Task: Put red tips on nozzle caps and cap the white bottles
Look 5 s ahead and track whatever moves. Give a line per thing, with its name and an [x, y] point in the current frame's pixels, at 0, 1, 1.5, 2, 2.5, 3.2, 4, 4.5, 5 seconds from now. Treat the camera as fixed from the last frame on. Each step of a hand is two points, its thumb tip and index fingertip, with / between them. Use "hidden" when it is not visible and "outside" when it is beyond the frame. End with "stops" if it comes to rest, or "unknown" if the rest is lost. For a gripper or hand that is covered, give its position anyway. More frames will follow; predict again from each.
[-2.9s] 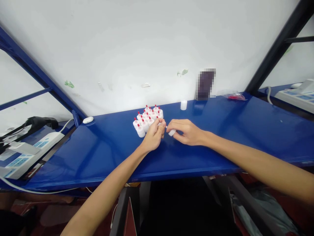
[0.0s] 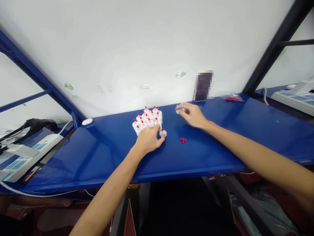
white nozzle cap: [163, 134] [156, 134] stops
white nozzle cap: [180, 111] [174, 123] [174, 122] [174, 123] [173, 126] [170, 125] [158, 123] [152, 125] [154, 129]
white nozzle cap: hidden [182, 105] [182, 105] [182, 105] [182, 105] [182, 105] [182, 105] [176, 111] [175, 111]
small red tip: [162, 130] [154, 130] [154, 130] hidden hidden hidden hidden hidden hidden
small red tip: [181, 139] [181, 139] [182, 139] [163, 116] [167, 119] [167, 121] hidden hidden [152, 123]
left hand: [164, 134]/[160, 132] [174, 141]/[174, 141] [180, 140]/[181, 140] [164, 117]/[164, 118] [168, 119]/[168, 120] [169, 130]/[168, 120] [159, 124]/[157, 125] [157, 126]/[153, 120] [158, 134]/[152, 125]
right hand: [179, 112]/[175, 111] [176, 124]/[170, 124] [175, 123]/[170, 122] [174, 124]/[170, 125] [173, 127]/[173, 126] [171, 126]/[170, 127] [179, 113]/[178, 104] [177, 115]/[172, 112] [176, 115]/[172, 113]

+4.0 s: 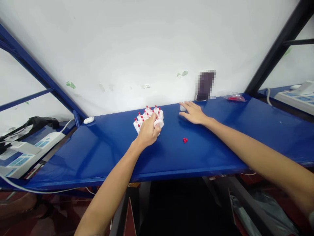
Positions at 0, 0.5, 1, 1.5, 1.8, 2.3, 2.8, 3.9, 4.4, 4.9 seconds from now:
white nozzle cap: [158, 123] [153, 124] [155, 128] [154, 128] [154, 129] [157, 129] hidden [157, 130] stops
white nozzle cap: [183, 106] [177, 110] [176, 111] [177, 112] [176, 112] [177, 113] [177, 114] [175, 116] [173, 118] [179, 121]
small red tip: [184, 141] [184, 141] [184, 141] [184, 141] [184, 141] [184, 141] [184, 141] [184, 141] [183, 140] [174, 127]
left hand: [160, 123]/[157, 124] [157, 125]/[153, 119] [158, 133]/[152, 124] [160, 132]/[153, 128] [157, 131]/[156, 129] [158, 130]/[160, 129] [163, 132]/[162, 131] [183, 144]/[185, 142] [182, 145]/[181, 144] [176, 126]/[173, 129]
right hand: [180, 113]/[179, 104] [178, 115]/[173, 111] [177, 115]/[173, 113] [177, 115]/[173, 114] [177, 116]/[173, 114] [177, 116]/[173, 115] [177, 116]/[173, 116] [178, 120]/[171, 119] [177, 120]/[169, 120] [180, 120]/[177, 121]

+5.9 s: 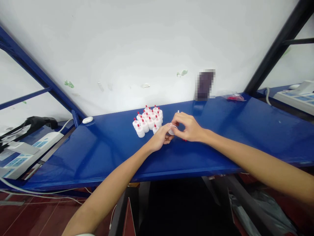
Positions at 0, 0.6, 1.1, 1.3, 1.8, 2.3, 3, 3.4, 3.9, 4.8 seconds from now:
white nozzle cap: [172, 130] [172, 133] [173, 132] [173, 133] [162, 128] [156, 125] [155, 126] [151, 126] stops
white nozzle cap: [178, 113] [178, 113] [178, 113] [178, 113] [178, 113] [178, 113] [178, 115] [176, 117] [174, 114] [174, 123]
small red tip: hidden hidden hidden hidden [159, 122] [156, 122] [154, 122] [150, 122] stops
small red tip: [184, 138] [184, 138] [184, 138] [184, 138] [184, 138] [184, 138] [184, 138] [184, 138] [184, 139] [169, 122]
left hand: [172, 122]/[174, 132] [176, 129]/[169, 138] [175, 128]/[172, 138] [177, 130]/[172, 138] [169, 126]/[162, 126] [160, 128]/[159, 122] [160, 126]/[157, 123] [177, 138]/[175, 140] [184, 141]/[186, 141] [171, 121]/[169, 123]
right hand: [173, 128]/[175, 129] [171, 134]/[162, 124] [170, 133]/[164, 129] [173, 136]/[165, 129] [171, 130]/[163, 119] [178, 117]/[175, 109] [178, 119]/[175, 110] [177, 121]/[173, 116] [179, 117]/[172, 113] [179, 122]/[171, 123]

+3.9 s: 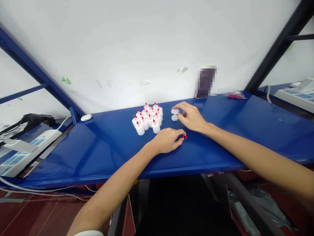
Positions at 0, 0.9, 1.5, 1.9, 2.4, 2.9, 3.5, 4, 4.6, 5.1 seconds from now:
white nozzle cap: [175, 111] [175, 120] [172, 124] [171, 123] [171, 126] [172, 127] [175, 130] [172, 127] [172, 126] [173, 125]
small red tip: [184, 136] [169, 120] hidden hidden hidden hidden [173, 117] [170, 119] stops
left hand: [184, 139]/[186, 138] [172, 118]/[169, 121] [171, 117]/[173, 122] [175, 120]/[173, 126] [176, 124]/[171, 132] [177, 124]/[169, 132] [181, 133]/[174, 130] [172, 130]/[173, 127] [173, 127]/[175, 127] [172, 126]/[172, 125]
right hand: [179, 115]/[172, 110] [180, 119]/[171, 121] [173, 124]/[172, 122] [173, 124]/[181, 126] [171, 127]/[178, 129] [179, 130]/[179, 126] [175, 121]/[175, 120] [171, 119]/[171, 119] [171, 118]/[171, 118] [171, 116]/[172, 117]

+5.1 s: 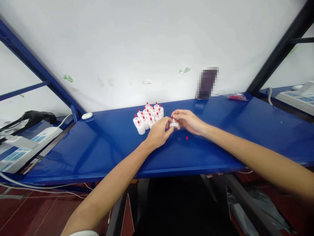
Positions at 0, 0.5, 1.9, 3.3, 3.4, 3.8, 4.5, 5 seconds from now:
white nozzle cap: [174, 125] [174, 124] [177, 129] hidden hidden [158, 128] stops
white nozzle cap: [175, 117] [175, 117] [175, 117] [175, 117] [175, 117] [175, 117] [175, 121] [177, 129]
small red tip: [173, 120] [172, 120] [174, 125] hidden hidden [158, 124] stops
small red tip: [186, 138] [186, 138] [186, 138] [186, 135] [182, 128] [176, 112] [176, 116] [174, 124]
left hand: [173, 126]/[173, 125] [174, 127]/[171, 123] [182, 130]/[173, 130] [170, 129]/[174, 128] [176, 135]/[178, 135] [180, 144]/[178, 145] [175, 133]/[174, 133] [176, 129]/[172, 136]
right hand: [172, 116]/[173, 117] [173, 121]/[171, 119] [177, 131]/[176, 128] [186, 139]/[188, 137] [182, 130]/[183, 129] [178, 114]/[177, 114] [176, 118]/[176, 119] [175, 123]/[177, 128]

